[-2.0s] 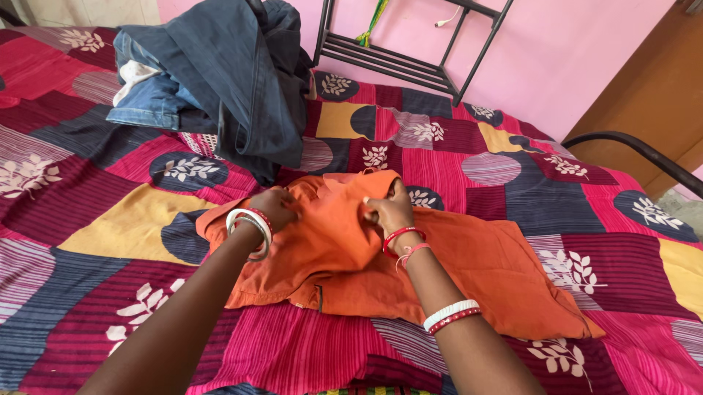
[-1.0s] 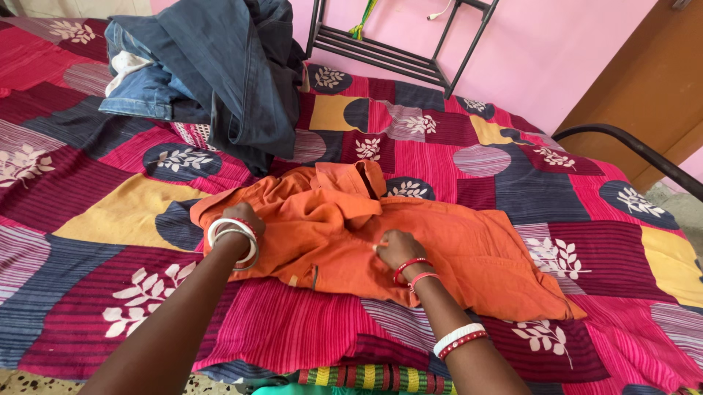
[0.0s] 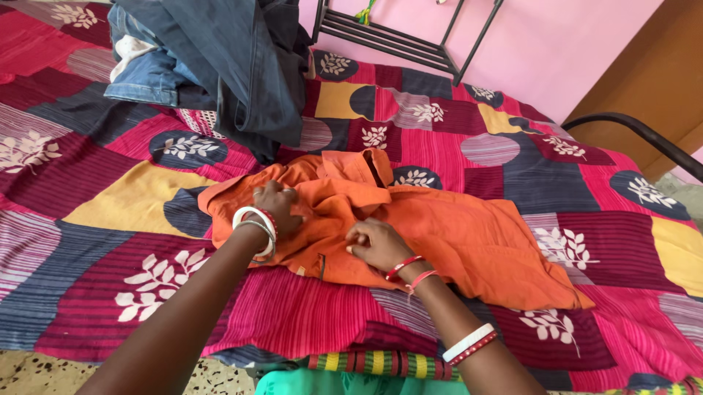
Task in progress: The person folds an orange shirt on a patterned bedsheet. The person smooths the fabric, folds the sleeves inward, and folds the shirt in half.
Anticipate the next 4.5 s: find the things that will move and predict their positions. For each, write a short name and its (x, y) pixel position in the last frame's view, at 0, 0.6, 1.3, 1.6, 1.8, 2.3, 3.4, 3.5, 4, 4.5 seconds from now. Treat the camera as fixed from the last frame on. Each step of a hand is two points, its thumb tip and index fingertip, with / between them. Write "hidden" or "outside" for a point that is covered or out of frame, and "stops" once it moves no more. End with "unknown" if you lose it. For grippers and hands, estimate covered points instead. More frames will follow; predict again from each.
left hand: (302, 221)/(293, 200) (287, 269)/(316, 233) (310, 276)/(324, 234) (346, 289)/(369, 261) (359, 291)/(386, 263) (374, 299)/(403, 282) (335, 253)/(337, 237) (336, 255)/(337, 237) (319, 220)/(320, 199) (288, 224)/(282, 206)
right hand: (349, 251)/(352, 240) (386, 270)/(369, 261) (406, 285)/(402, 275) (447, 297)/(437, 258) (473, 290)/(461, 260) (506, 297)/(492, 286) (376, 194)/(374, 205) (378, 185)/(375, 191) (389, 142)/(391, 128) (365, 219)/(366, 218)

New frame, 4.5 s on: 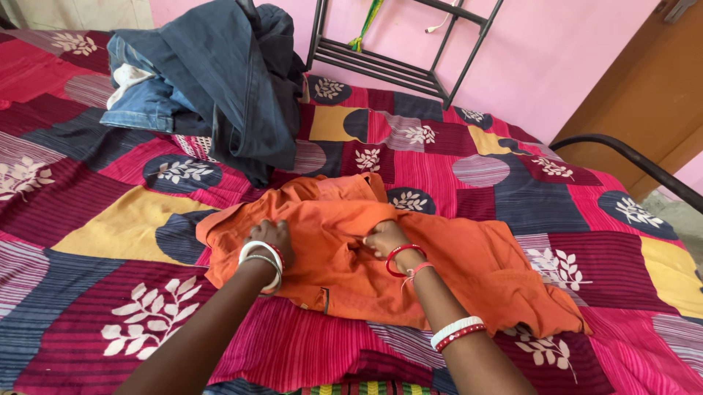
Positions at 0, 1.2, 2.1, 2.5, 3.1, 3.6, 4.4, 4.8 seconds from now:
left hand: (286, 246)/(280, 227) (291, 244)/(284, 221) (249, 233)/(239, 229) (243, 230)/(234, 231) (255, 239)/(247, 224) (334, 256)/(324, 233) (298, 223)/(301, 210) (308, 243)/(301, 230)
right hand: (363, 240)/(364, 239) (361, 260)/(367, 241) (316, 302)/(311, 294) (334, 308)/(326, 294) (333, 294)/(333, 291) (372, 235)/(379, 239) (376, 217)/(377, 208) (368, 245)/(355, 245)

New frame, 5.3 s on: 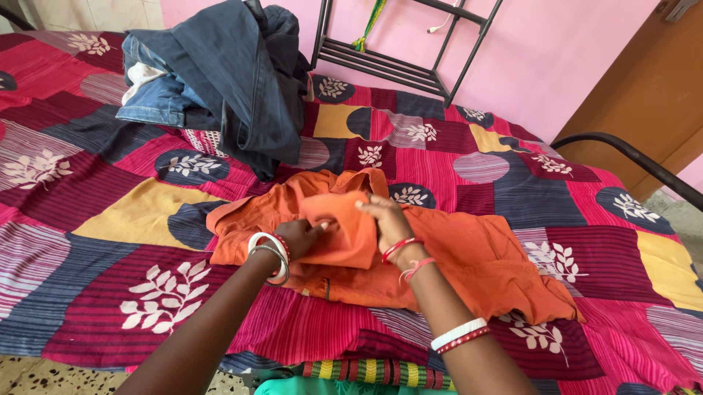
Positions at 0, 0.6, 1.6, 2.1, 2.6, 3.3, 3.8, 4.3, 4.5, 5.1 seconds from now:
left hand: (325, 236)/(325, 230) (334, 191)/(335, 190) (337, 183)/(333, 148) (336, 196)/(319, 170) (332, 189)/(308, 170) (273, 184)/(288, 202) (302, 238)/(277, 221) (332, 243)/(318, 224) (368, 261)/(359, 234) (371, 267)/(361, 251)
right hand: (361, 207)/(355, 204) (375, 188)/(370, 172) (364, 214)/(369, 182) (372, 193)/(391, 171) (346, 210)/(356, 192) (333, 226)/(336, 200) (344, 242)/(345, 230) (396, 252)/(391, 245) (412, 265)/(406, 256) (450, 274)/(451, 259)

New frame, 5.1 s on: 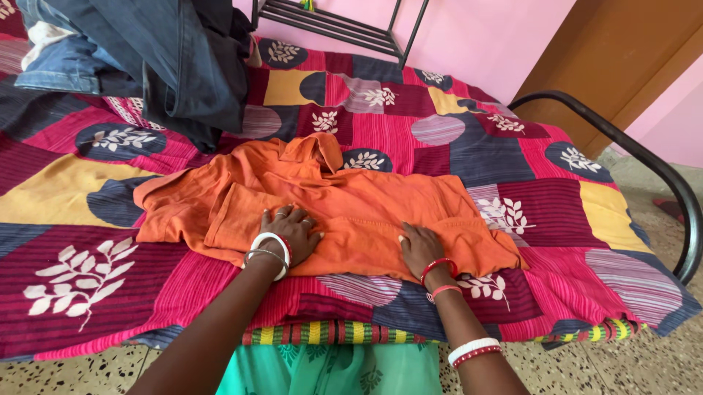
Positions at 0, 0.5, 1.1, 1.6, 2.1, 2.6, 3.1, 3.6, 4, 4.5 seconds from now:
left hand: (320, 234)/(311, 220) (320, 234)/(313, 220) (343, 240)/(339, 225) (369, 267)/(378, 247) (366, 264)/(384, 249) (390, 269)/(394, 261) (364, 244)/(366, 230) (341, 228)/(344, 224) (349, 219)/(344, 211) (335, 208)/(340, 197)
right hand: (402, 237)/(404, 222) (416, 240)/(424, 231) (460, 257)/(467, 243) (475, 271)/(466, 250) (511, 261)/(494, 262) (496, 273)/(470, 256) (453, 246)/(439, 237) (458, 230)/(455, 227) (423, 220)/(414, 209) (377, 226)/(381, 205)

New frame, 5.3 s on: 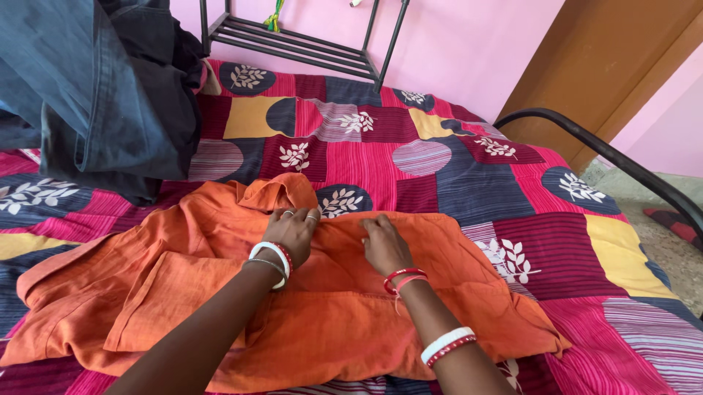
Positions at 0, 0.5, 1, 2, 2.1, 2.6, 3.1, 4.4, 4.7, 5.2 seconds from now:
orange shirt: (294, 294) (294, 297) (295, 282) (298, 294) (294, 292) (291, 301) (283, 303) stops
left hand: (300, 233)/(315, 215) (291, 237)/(301, 216) (273, 225)/(274, 212) (341, 316)/(337, 300) (352, 314)/(351, 297) (403, 336)/(396, 299) (399, 339)/(392, 302) (463, 301)/(455, 249) (465, 261)/(476, 242) (461, 268)/(466, 244)
right hand: (367, 240)/(364, 224) (379, 239)/(378, 229) (433, 244)/(425, 235) (478, 292)/(473, 286) (470, 283)/(465, 273) (454, 260)/(457, 259) (435, 274)/(444, 276) (503, 250)/(497, 241) (502, 255)/(503, 225) (468, 285)/(468, 275)

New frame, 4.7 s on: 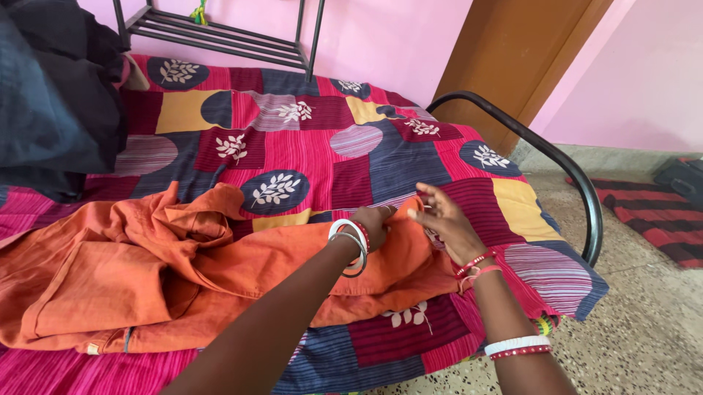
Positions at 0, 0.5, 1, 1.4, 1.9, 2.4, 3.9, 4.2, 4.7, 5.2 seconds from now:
orange shirt: (220, 274) (220, 280) (222, 273) (212, 270) (213, 272) (211, 272) (221, 273) (220, 271) (230, 269) (244, 281)
left hand: (388, 225)/(397, 208) (384, 231)/(388, 210) (300, 289)/(294, 257) (276, 272)/(279, 251) (297, 295)/(304, 275) (297, 295)/(303, 264) (286, 289)/(288, 272) (282, 296)/(285, 276) (258, 284)/(251, 257) (201, 265)/(182, 242)
right hand: (413, 214)/(416, 190) (392, 246)/(394, 239) (407, 246)/(416, 227) (409, 265)/(406, 261) (413, 272)/(434, 254) (419, 257)/(421, 247) (436, 254)/(439, 250) (406, 265)/(412, 240) (359, 267)/(364, 267) (253, 264)/(253, 251)

